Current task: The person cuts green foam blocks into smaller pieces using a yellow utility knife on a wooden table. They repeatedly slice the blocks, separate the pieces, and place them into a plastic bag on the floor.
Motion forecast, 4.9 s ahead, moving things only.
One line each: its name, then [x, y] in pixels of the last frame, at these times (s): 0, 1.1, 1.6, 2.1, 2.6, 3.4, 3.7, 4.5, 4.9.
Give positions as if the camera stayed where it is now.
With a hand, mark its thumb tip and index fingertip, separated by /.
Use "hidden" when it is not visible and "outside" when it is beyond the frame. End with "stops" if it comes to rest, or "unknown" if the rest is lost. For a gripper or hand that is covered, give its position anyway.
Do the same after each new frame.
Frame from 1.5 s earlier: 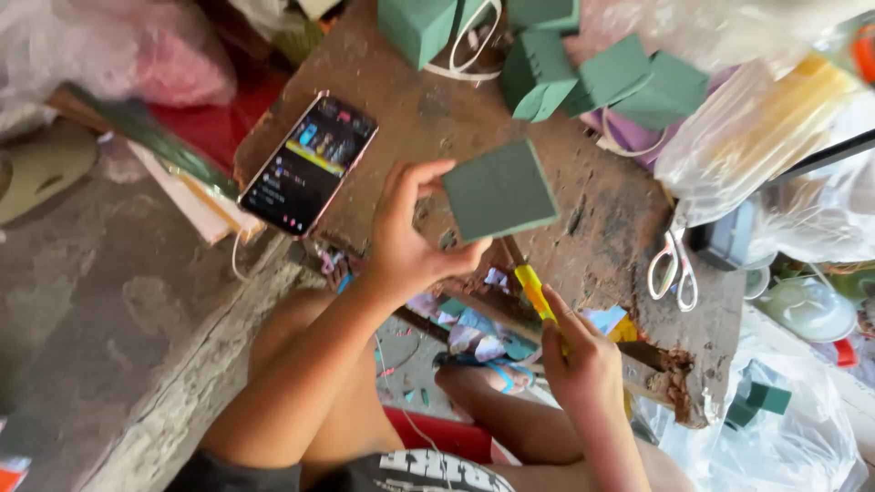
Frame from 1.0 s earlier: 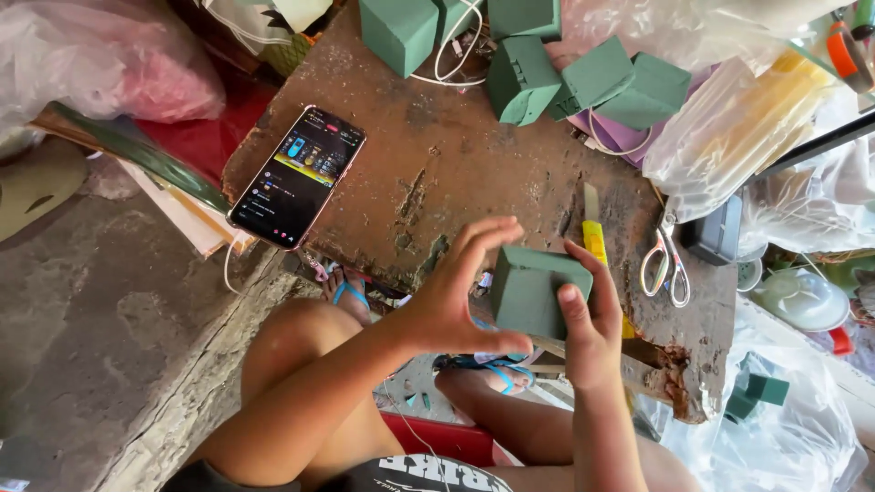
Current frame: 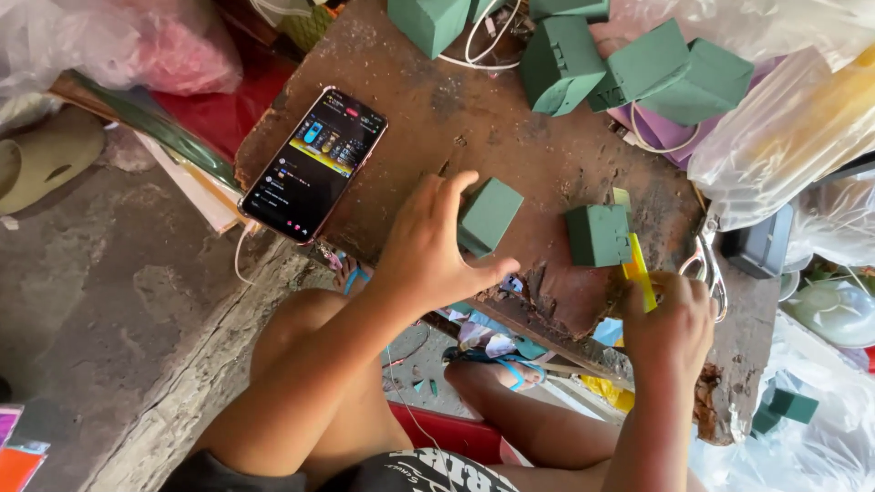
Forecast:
yellow utility knife: [637, 268] [550, 264] [534, 283] [650, 324] [745, 381] [669, 342] [655, 314] [642, 306] [614, 327]
green foam block: [488, 216] [519, 243] [522, 243] [495, 184] stops
green foam block half: [597, 235] [597, 235] [597, 235] [597, 235] [629, 245] [618, 260] [617, 261] [613, 260] [625, 258]
left hand: [509, 262]/[475, 174] [509, 262]/[494, 226] [511, 265]/[499, 225] [517, 207]/[504, 153] [585, 296]/[657, 241] [604, 286]/[592, 255] [595, 283]/[590, 256] [595, 282]/[588, 257] [623, 280]/[637, 234]
right hand: [635, 286]/[657, 281] [583, 309]/[583, 284] [565, 319]/[554, 293] [650, 347]/[661, 331] [731, 414]/[743, 396] [679, 377]/[686, 351] [671, 348]/[671, 320] [664, 339]/[664, 313] [628, 343]/[628, 321]

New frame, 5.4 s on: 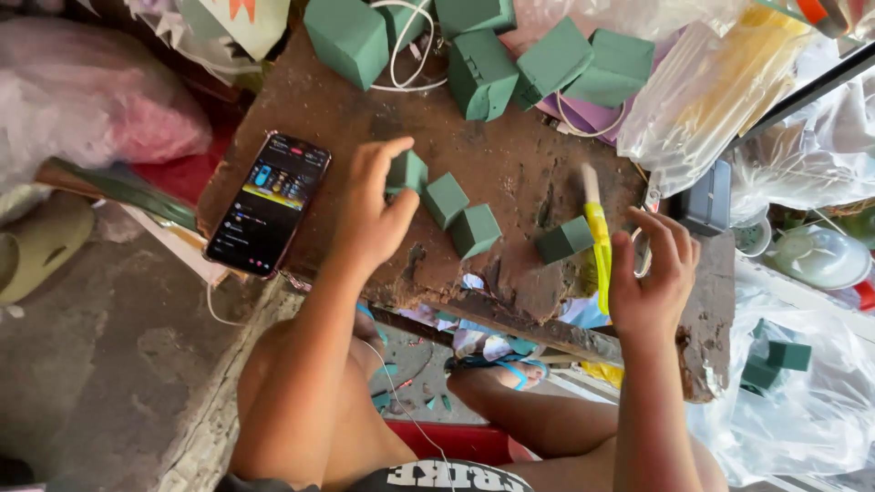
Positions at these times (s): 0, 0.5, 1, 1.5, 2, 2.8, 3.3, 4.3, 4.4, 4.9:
yellow utility knife: [597, 239] [597, 239] [597, 239] [597, 239] [597, 239] [597, 239] [597, 239] [592, 261] [603, 267] [603, 274]
green foam block: [406, 174] [469, 212] [786, 376] hidden hidden hidden hidden hidden hidden hidden
green foam block half: [474, 231] [496, 228] [839, 426] hidden hidden hidden hidden hidden hidden hidden
small green foam cube: [444, 200] [503, 197] outside hidden hidden hidden hidden hidden hidden hidden
small green foam cube: [563, 241] [504, 201] [831, 381] hidden hidden hidden hidden hidden hidden hidden
green foam block: [481, 74] [481, 74] [481, 74] [481, 74] [481, 74] [506, 107] [448, 207] [437, 199] [445, 214] [446, 229]
left hand: [406, 194]/[411, 141] [499, 235]/[495, 190] outside [846, 459]/outside [547, 201]/[541, 180] [500, 149]/[501, 93] [435, 254]/[407, 161] [399, 206]/[430, 170] [450, 244]/[440, 188] [436, 270]/[419, 181]
right hand: [619, 232]/[629, 211] [469, 247]/[519, 178] [811, 448]/[870, 391] outside [801, 460]/[824, 462] [763, 433]/[773, 425] [645, 301]/[656, 289] [605, 300]/[614, 279] [618, 309]/[618, 285] [600, 299]/[612, 295]

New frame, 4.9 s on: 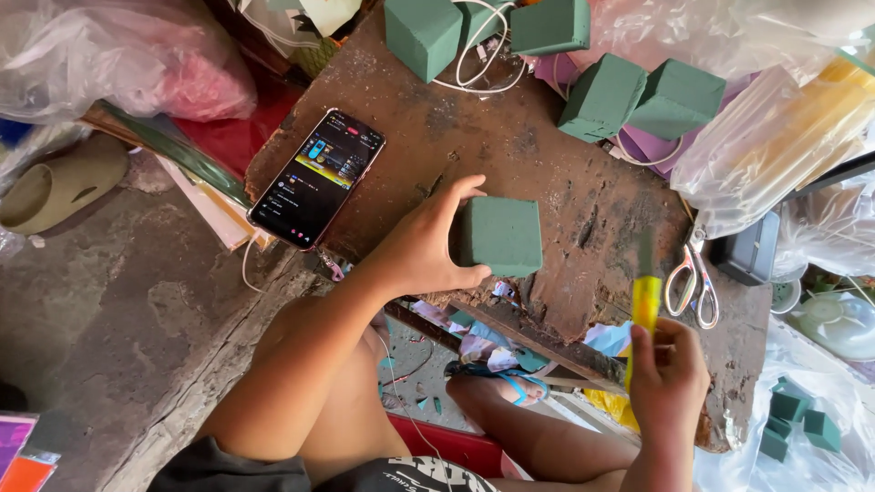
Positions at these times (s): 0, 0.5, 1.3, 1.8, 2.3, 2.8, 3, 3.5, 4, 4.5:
yellow utility knife: [644, 306] [598, 274] [513, 217] [512, 228] [516, 245] [500, 262] [501, 272] [565, 212] stops
green foam block: [500, 235] [510, 214] [508, 213] [509, 214] [511, 213] [511, 212] [508, 212] [555, 292] [546, 297] [465, 231]
left hand: [482, 274]/[481, 182] [513, 256]/[478, 188] [513, 257]/[475, 191] [513, 257]/[474, 191] [513, 257]/[475, 188] [514, 259]/[473, 190] [511, 255]/[475, 188] [519, 326]/[543, 242] [548, 286]/[534, 232] [488, 233]/[461, 207]
right hand: [636, 331]/[649, 329] [599, 310]/[611, 291] [567, 262]/[546, 220] [580, 277]/[553, 236] [581, 300]/[558, 260] [553, 318]/[537, 277] [557, 322]/[539, 282] [662, 300]/[631, 240] [581, 296]/[578, 264] [610, 238]/[620, 210]

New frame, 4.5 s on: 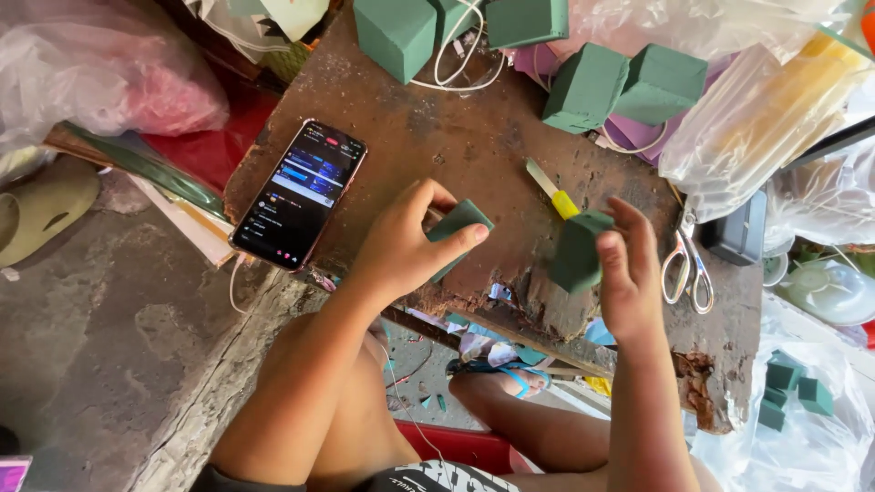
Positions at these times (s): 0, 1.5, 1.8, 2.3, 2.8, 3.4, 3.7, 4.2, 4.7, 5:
yellow utility knife: [565, 206] [481, 251] [489, 255] [462, 255] [458, 253] [476, 286] [507, 303] [751, 375] [776, 387] [723, 367]
green foam block: [459, 235] [467, 232] [463, 234] [465, 234] [465, 234] [455, 229] [417, 188] [452, 173] stops
green foam block half: [581, 251] [554, 228] [554, 228] [554, 228] [554, 228] [554, 228] [554, 228] [554, 228] [595, 265] [573, 273]
left hand: [483, 236]/[453, 211] [450, 260]/[422, 228] [450, 261]/[423, 227] [448, 262]/[422, 227] [449, 264]/[421, 227] [447, 260]/[425, 228] [442, 215]/[403, 176] [565, 236]/[555, 218] [603, 259]/[584, 245] [600, 294]/[573, 235]
right hand: [605, 231]/[612, 201] [547, 315]/[541, 263] [543, 313]/[546, 304] [537, 310]/[526, 275] [536, 309]/[526, 273] [515, 321]/[500, 283] [515, 325]/[498, 283] [705, 389]/[718, 350] [722, 404]/[731, 365] [680, 389]/[687, 350]

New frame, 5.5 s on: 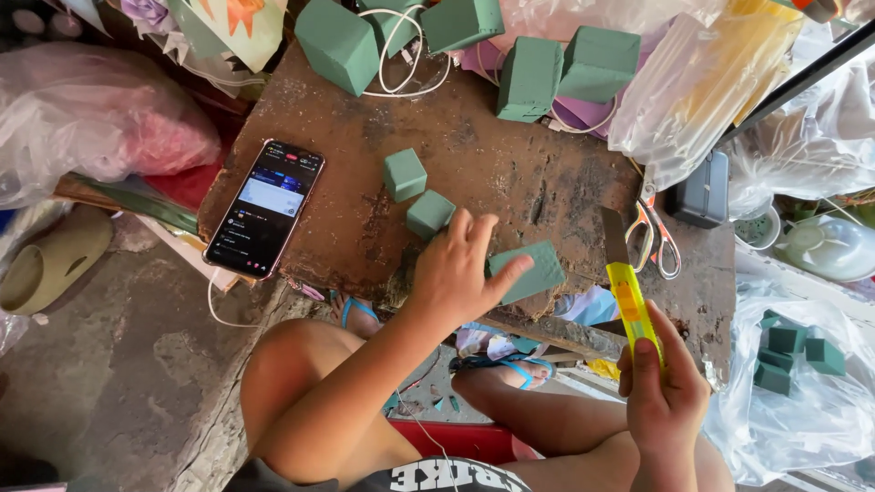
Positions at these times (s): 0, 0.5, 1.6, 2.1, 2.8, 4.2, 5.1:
yellow utility knife: [630, 303] [620, 304] [562, 276] [562, 276] [565, 288] [554, 229] [554, 229]
green foam block: [405, 174] [405, 174] [405, 174] [405, 174] [405, 174] [418, 146] [494, 174]
green foam block half: [528, 271] [526, 232] [526, 231] [525, 231] [474, 209] [422, 179] [833, 357]
small green foam cube: [431, 215] [431, 215] [431, 215] [431, 215] hidden [437, 144] [856, 347]
small green foam cube: hidden hidden hidden hidden [509, 228] [433, 167] outside
left hand: [525, 262]/[492, 225] [525, 246]/[507, 216] [513, 254]/[505, 240] [512, 253]/[504, 240] [475, 233]/[454, 208] [388, 186]/[377, 149] [488, 276]/[484, 247]
right hand: [647, 343]/[652, 305] [637, 343]/[641, 307] [590, 316]/[581, 278] [594, 312]/[579, 279] [585, 328]/[581, 295] [404, 213]/[416, 142] outside

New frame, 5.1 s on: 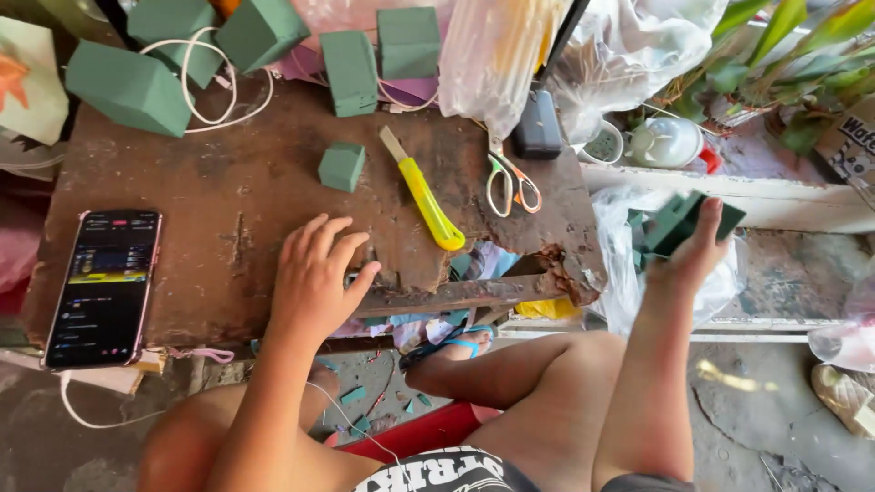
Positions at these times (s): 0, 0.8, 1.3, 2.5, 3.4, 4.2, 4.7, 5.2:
green foam block: [342, 167] [369, 164] [655, 199] [719, 262] [698, 275] hidden hidden hidden
clear plastic bag with foam pieces: [663, 260] [668, 266] [673, 268] [672, 262] [675, 265] [672, 275] [694, 257] [712, 268]
left hand: [374, 264]/[361, 238] [373, 191]/[344, 146] [635, 230]/[625, 179] [704, 307]/[715, 280] [676, 270]/[663, 269] [406, 317]/[391, 308] [418, 332]/[399, 325] [441, 376]/[439, 357]
right hand: [714, 200]/[704, 203] [638, 308]/[638, 274] [674, 284]/[679, 275] [713, 308]/[716, 314] [696, 287]/[693, 294] [747, 318]/[752, 339] [699, 309]/[730, 301] [716, 327]/[776, 323]

